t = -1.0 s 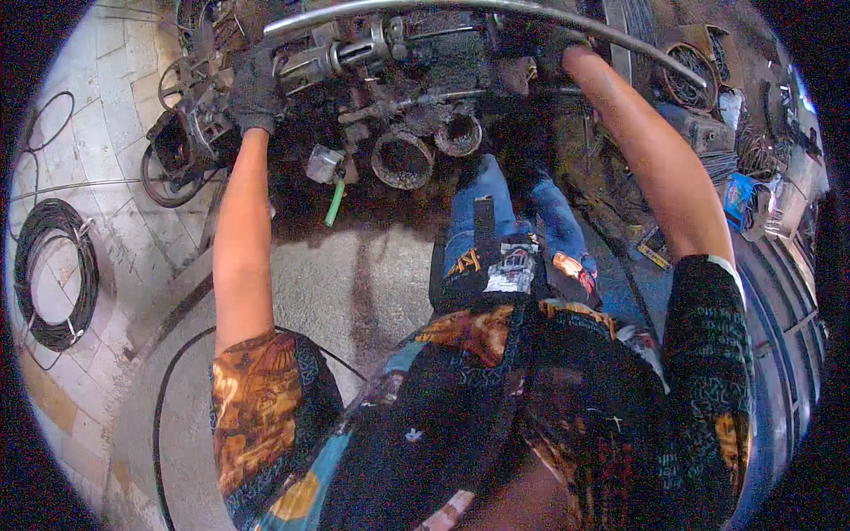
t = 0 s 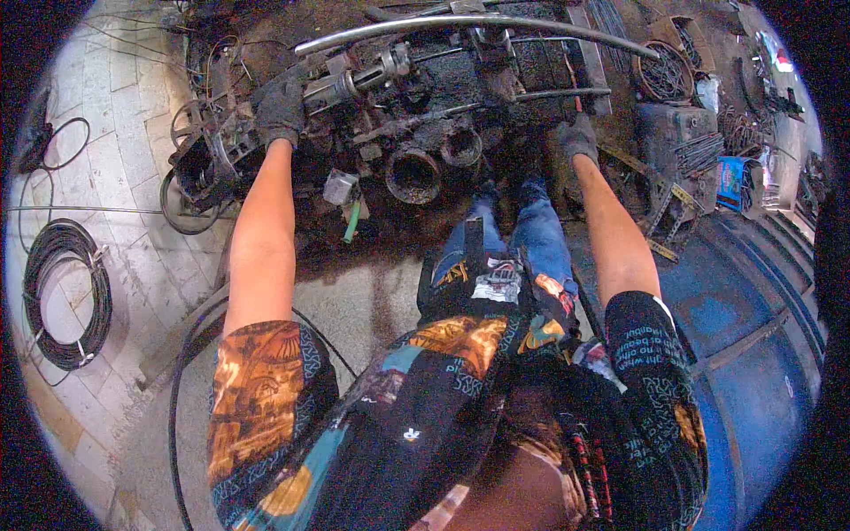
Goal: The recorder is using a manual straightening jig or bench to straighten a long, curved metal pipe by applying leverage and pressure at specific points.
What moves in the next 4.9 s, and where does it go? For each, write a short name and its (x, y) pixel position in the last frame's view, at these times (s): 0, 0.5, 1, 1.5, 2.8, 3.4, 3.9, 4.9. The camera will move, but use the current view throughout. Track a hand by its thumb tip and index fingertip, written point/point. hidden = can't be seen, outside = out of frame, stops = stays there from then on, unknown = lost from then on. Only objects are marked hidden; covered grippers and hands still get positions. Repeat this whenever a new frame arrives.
thin metal rod: (572, 86) (555, 117) (578, 127) (577, 91) (583, 93) (583, 78) hidden hidden
left hand: (291, 80)/(289, 77) (293, 73)/(287, 74) (295, 63)/(294, 72) (296, 65)/(288, 68) (305, 65)/(296, 70) (311, 63)/(305, 65) stops
right hand: (560, 120)/(568, 117) (561, 166)/(565, 158) (586, 214)/(592, 199) (583, 125)/(586, 124) (575, 137)/(578, 130) (573, 110)/(581, 108) (517, 38)/(516, 20) outside

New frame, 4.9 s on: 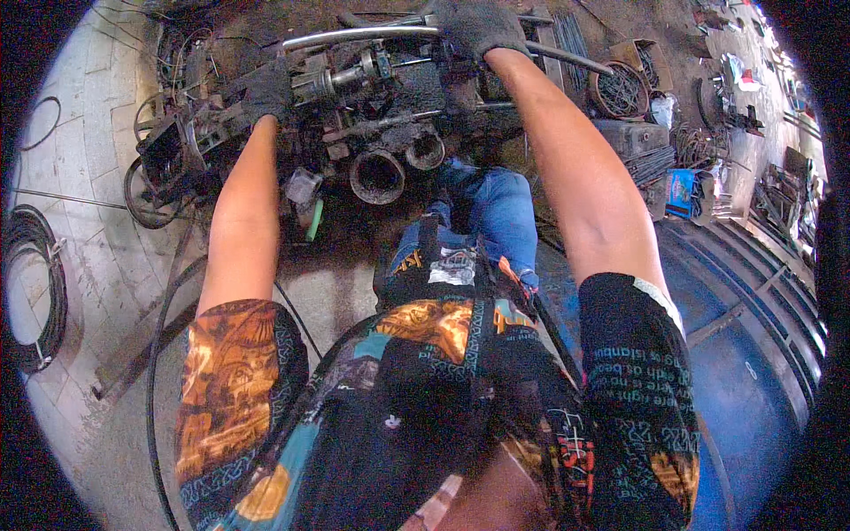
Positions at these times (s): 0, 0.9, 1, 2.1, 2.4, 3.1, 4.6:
left hand: (287, 62)/(281, 68) (290, 57)/(280, 65) (290, 56)/(280, 65) (323, 206)/(316, 210) (323, 202)/(318, 206) (323, 206)/(315, 199) (318, 213)/(313, 212)
right hand: (441, 7)/(455, 17) (458, 38)/(462, 25) (459, 36)/(463, 24) (454, 3)/(466, 22) (453, 10)/(463, 21) (452, 15)/(455, 13) (445, 13)/(451, 18)

